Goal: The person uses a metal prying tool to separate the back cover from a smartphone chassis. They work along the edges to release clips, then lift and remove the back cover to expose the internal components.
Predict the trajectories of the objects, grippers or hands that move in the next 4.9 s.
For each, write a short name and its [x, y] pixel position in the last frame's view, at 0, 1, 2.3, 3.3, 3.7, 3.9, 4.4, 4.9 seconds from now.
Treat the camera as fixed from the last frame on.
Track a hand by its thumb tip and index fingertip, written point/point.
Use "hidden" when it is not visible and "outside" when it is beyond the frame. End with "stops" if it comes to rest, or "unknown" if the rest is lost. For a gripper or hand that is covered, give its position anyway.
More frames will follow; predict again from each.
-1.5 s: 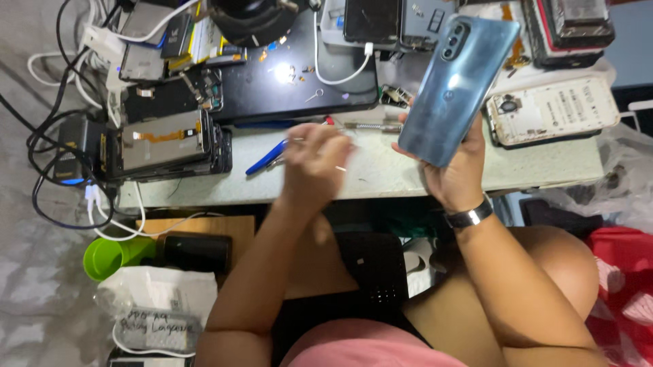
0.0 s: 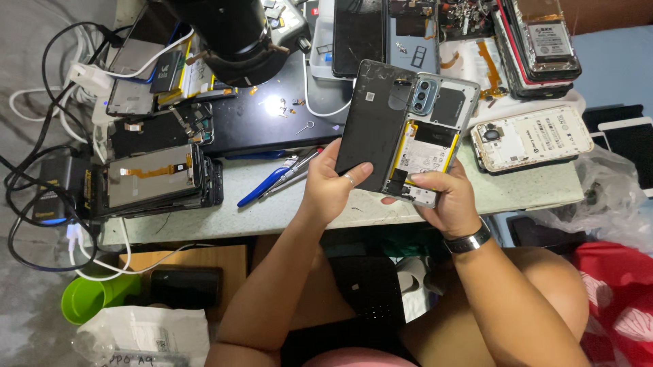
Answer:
blue smartphone chassis: [431, 139] [428, 139] [426, 144] [423, 149] [447, 146] [447, 142] [472, 132] [477, 142]
phone back cover, blue outside and black inside: [373, 125] hidden [368, 141] [357, 138] [313, 135] [343, 134] [372, 152] [419, 166]
left hand: [369, 166]/[369, 140] [405, 112]/[400, 114] [357, 152]/[354, 127] [339, 142]/[330, 117] [306, 143]/[290, 121] [332, 143]/[318, 119] [382, 166]/[385, 150] [399, 181]/[397, 171]
right hand: [418, 178]/[407, 139] [409, 181]/[408, 133] [418, 178]/[404, 141] [419, 187]/[399, 149] [432, 180]/[419, 140] [433, 176]/[418, 138] [468, 150]/[436, 130] [471, 164]/[435, 132]

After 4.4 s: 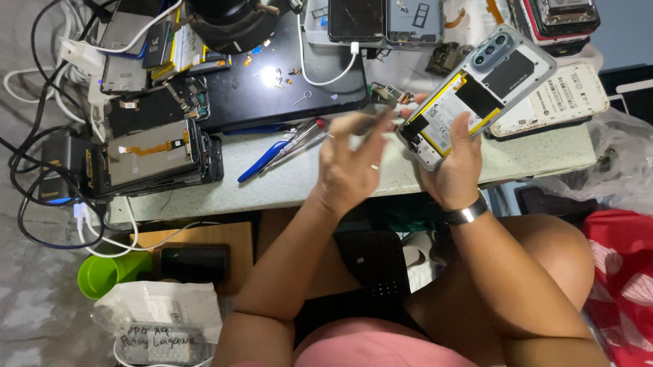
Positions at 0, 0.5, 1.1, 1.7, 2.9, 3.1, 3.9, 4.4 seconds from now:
blue smartphone chassis: [475, 96] [481, 105] [548, 117] [559, 127] [395, 152] stops
phone back cover, blue outside and black inside: [369, 120] [419, 134] [337, 98] [311, 96] [303, 95] [311, 98] [647, 68] [543, 94]
left hand: [381, 136]/[383, 118] [398, 151]/[396, 140] [360, 128]/[360, 125] [327, 128]/[332, 137] [320, 122]/[323, 114] [322, 126]/[329, 119] [372, 144]/[365, 138] [371, 137]/[377, 133]
right hand: [470, 115]/[437, 95] [474, 129]/[436, 98] [570, 144]/[515, 102] [575, 140]/[523, 109] [389, 169]/[365, 192] [389, 166]/[370, 181] outside/[652, 36] [551, 68]/[544, 68]

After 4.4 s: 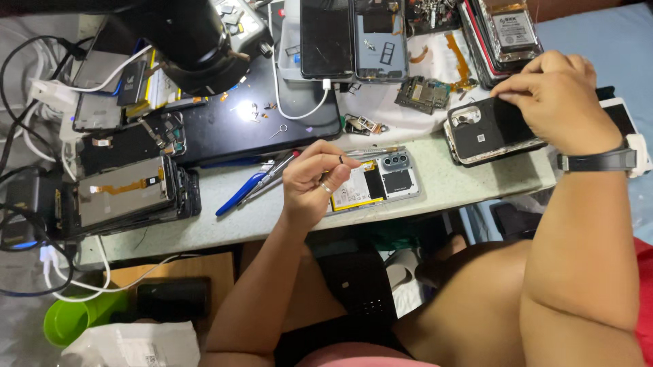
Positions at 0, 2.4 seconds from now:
phone back cover, blue outside and black inside: [502, 124] [517, 122]
left hand: [348, 170]/[353, 166] [365, 166]/[348, 168]

